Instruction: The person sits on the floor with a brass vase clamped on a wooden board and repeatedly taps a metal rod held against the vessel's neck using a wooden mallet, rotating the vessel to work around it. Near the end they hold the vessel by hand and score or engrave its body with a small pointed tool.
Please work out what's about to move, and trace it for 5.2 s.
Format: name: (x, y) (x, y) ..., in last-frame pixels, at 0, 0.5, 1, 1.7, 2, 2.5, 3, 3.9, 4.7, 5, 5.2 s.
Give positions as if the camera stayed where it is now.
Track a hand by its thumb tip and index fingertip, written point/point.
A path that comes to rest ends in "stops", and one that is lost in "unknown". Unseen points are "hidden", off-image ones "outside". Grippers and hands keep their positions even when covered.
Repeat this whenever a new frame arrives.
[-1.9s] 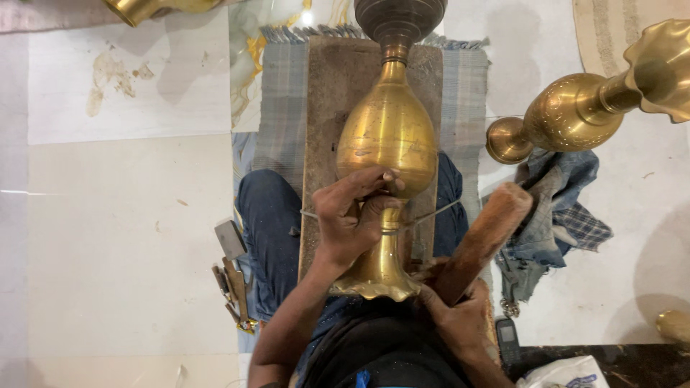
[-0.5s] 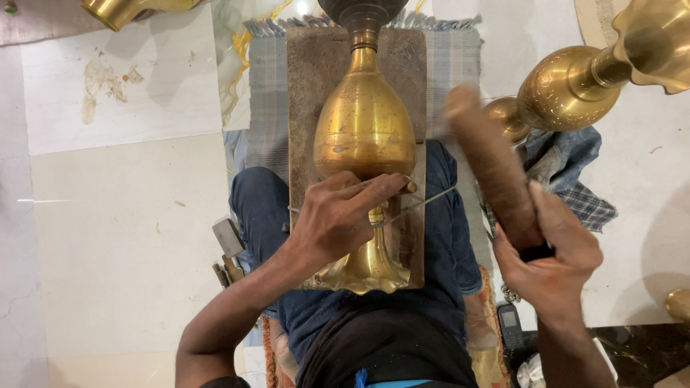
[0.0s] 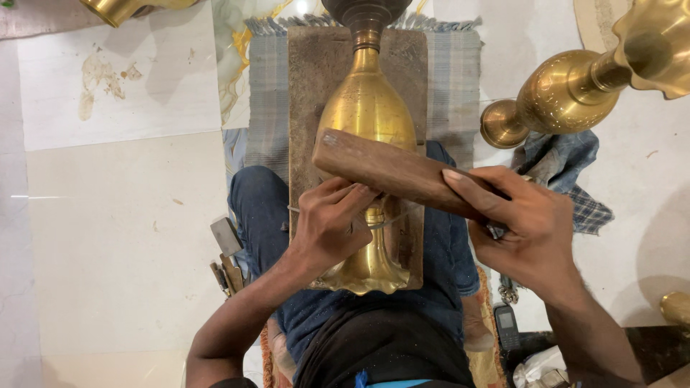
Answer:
wooden mallet stick: (410, 178) (445, 181) (447, 179) (393, 133) (396, 153) (365, 143) (367, 164) (336, 166) (326, 152) (330, 302) (314, 297)
small metal chisel: (399, 187) (389, 186) (387, 186) (376, 177) (347, 175) (347, 178) hidden hidden hidden (290, 167) (287, 195)
left hand: (358, 218)/(382, 172) (360, 211)/(379, 173) (368, 212)/(377, 172) (352, 212)/(363, 177) (342, 185)/(345, 167) (338, 184)/(347, 169) (339, 190)/(338, 175) (330, 183)/(334, 171) (324, 182)/(313, 167) (301, 181)/(286, 151) (287, 206)/(283, 177)
right hand: (472, 216)/(446, 173) (469, 232)/(471, 181) (468, 229)/(479, 182) (449, 196)/(426, 121) (459, 206)/(428, 145) (442, 172)/(399, 131) (459, 181)/(396, 154) (420, 185)/(346, 158) (416, 168)/(340, 129) (402, 315)/(383, 278) (368, 316)/(366, 281)

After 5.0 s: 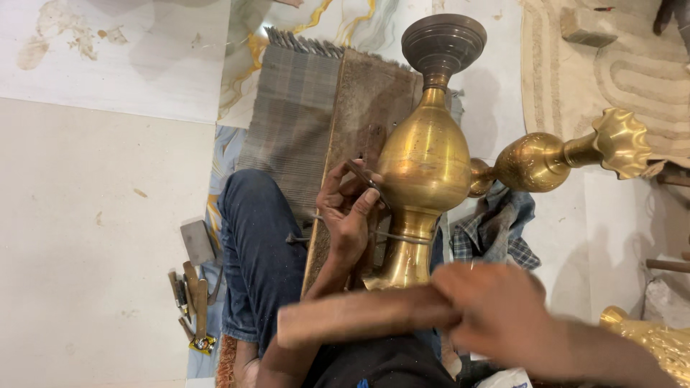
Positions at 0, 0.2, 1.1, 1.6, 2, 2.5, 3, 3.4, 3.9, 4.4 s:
wooden mallet stick: (383, 313) (371, 306) (480, 259) (467, 261) (468, 240) (515, 220) (483, 208) (476, 204) (501, 209) (513, 192)
small metal chisel: (363, 176) (367, 201) (424, 239) (468, 211) (475, 210) (464, 210) (460, 210) (457, 210) (454, 211) (443, 203)
left hand: (375, 190)/(360, 160) (367, 211)/(366, 183) (428, 247)/(426, 217) (438, 218)/(475, 202) (434, 228)/(483, 199) (424, 230)/(465, 201) (432, 236)/(470, 194) (416, 226)/(454, 192) (411, 232)/(458, 196) (409, 227)/(444, 194)
right hand: (461, 325)/(447, 290) (426, 327)/(435, 291) (433, 293)/(440, 283) (447, 287)/(446, 279) (464, 279)/(479, 248) (529, 263)/(551, 223) (514, 247)/(515, 204) (518, 246)/(513, 202) (515, 254)/(532, 213) (537, 241)/(560, 190)

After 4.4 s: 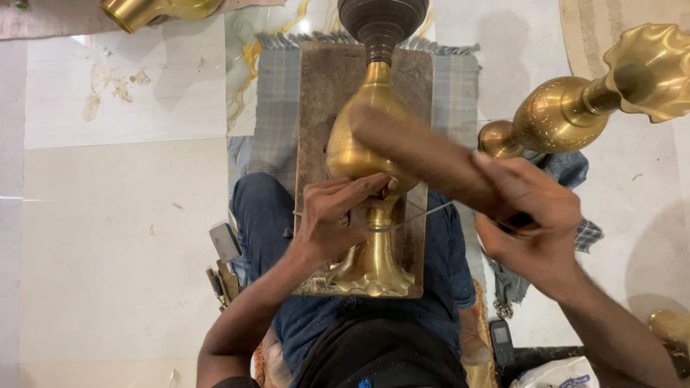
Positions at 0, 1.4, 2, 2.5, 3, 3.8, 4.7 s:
wooden mallet stick: (440, 165) (404, 161) (403, 158) (363, 140) (391, 149) (420, 257) (458, 242)
small metal chisel: (391, 184) hidden (353, 183) (347, 182) (337, 198) (321, 221) (414, 204)
left hand: (364, 214)/(384, 175) (356, 200)/(362, 178) (347, 181)/(355, 171) (342, 182)/(351, 173) (343, 187)/(345, 175) (325, 228)/(315, 202) (373, 217)/(410, 193)
right hand: (485, 217)/(485, 155) (474, 182)/(431, 151) (470, 195)/(427, 142) (433, 189)/(391, 127) (473, 175)/(422, 143) (408, 290)/(416, 271) (437, 271)/(444, 258)

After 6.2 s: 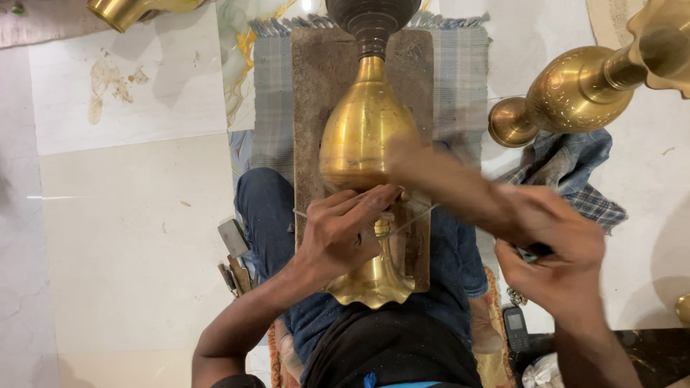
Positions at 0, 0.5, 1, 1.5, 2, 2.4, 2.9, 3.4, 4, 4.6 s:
wooden mallet stick: (464, 196) (492, 191) (434, 161) (405, 185) (436, 179) (406, 177) (372, 152) (479, 192) hidden hidden
small metal chisel: (403, 195) (402, 202) (398, 193) (389, 194) (380, 195) (382, 194) (364, 186) (264, 225) (464, 234) (435, 223)
gray cord: (392, 233) (392, 233) (392, 233) (392, 233) (392, 233) (392, 233) (392, 233) (392, 233) (392, 233) (375, 223)
left hand: (366, 229)/(391, 189) (364, 226)/(392, 192) (365, 222)/(383, 184) (368, 218)/(368, 182) (363, 207)/(370, 182) (362, 202)/(371, 188) (357, 199)/(355, 175) (269, 226)/(255, 210) (359, 280)/(370, 262) (358, 281)/(354, 246)
right hand: (499, 234)/(504, 182) (489, 235)/(512, 192) (478, 206)/(454, 163) (468, 211)/(440, 168) (461, 221)/(471, 171) (478, 202)/(450, 167) (458, 176)/(404, 144) (448, 207)/(458, 201) (460, 246)/(469, 218) (421, 207)/(420, 202)

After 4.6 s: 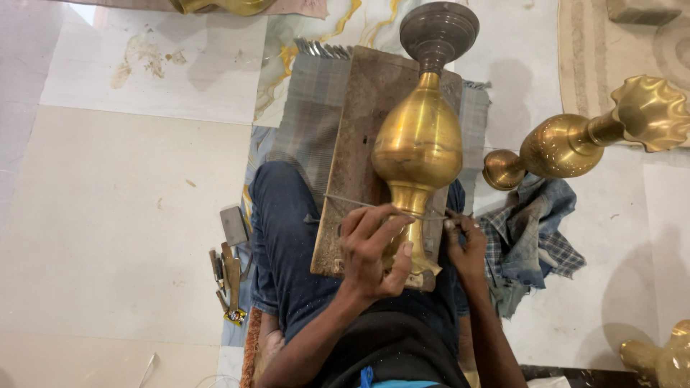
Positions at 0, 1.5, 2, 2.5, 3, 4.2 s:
plain brass vase with dark base: (417, 143) (417, 143) (417, 143) (417, 143) (420, 140) (418, 179)
small metal chisel: (457, 223) (476, 235) (463, 238) (452, 242) (472, 245) (480, 262)
gray cord: (408, 213) (405, 252) (403, 281) (426, 287) (306, 244) (343, 279)
left hand: (408, 245)/(408, 215) (429, 311)/(407, 314) (429, 359)/(434, 347) (492, 385)/(516, 380) (382, 290)/(384, 280) (333, 244)/(317, 166)
right hand: (448, 207)/(445, 204) (482, 244)/(476, 240) (569, 286)/(550, 288) (451, 247)/(464, 247) (468, 252)/(481, 261) (466, 251)/(463, 245)

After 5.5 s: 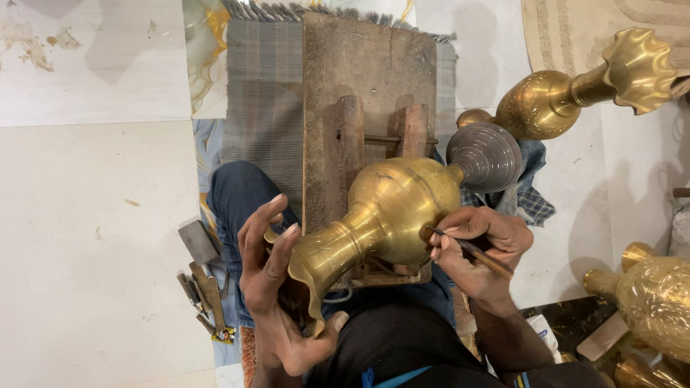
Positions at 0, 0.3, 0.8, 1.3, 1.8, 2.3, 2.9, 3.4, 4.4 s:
plain brass vase with dark base: (402, 209) (401, 208) (400, 206) (400, 205) (396, 209) (394, 208) (395, 205) (395, 202) (408, 193)
small metal chisel: (472, 251) (471, 255) (472, 262) (464, 278) (454, 285) (453, 281) (463, 279) (467, 270) (479, 227)
left hand: (334, 321)/(299, 227) (334, 327)/(300, 237) (336, 324)/(303, 242) (335, 328)/(305, 240) (335, 326)/(305, 231) (335, 325)/(304, 224) (328, 318)/(296, 205) (324, 314)/(284, 192) (359, 323)/(269, 221)
right hand: (441, 229)/(451, 239) (438, 236)/(451, 245) (437, 245)/(448, 243) (429, 252)/(443, 257) (421, 258)/(435, 263) (419, 253)/(439, 262) (433, 258)/(447, 262) (438, 260)/(450, 259) (453, 220)/(456, 217)

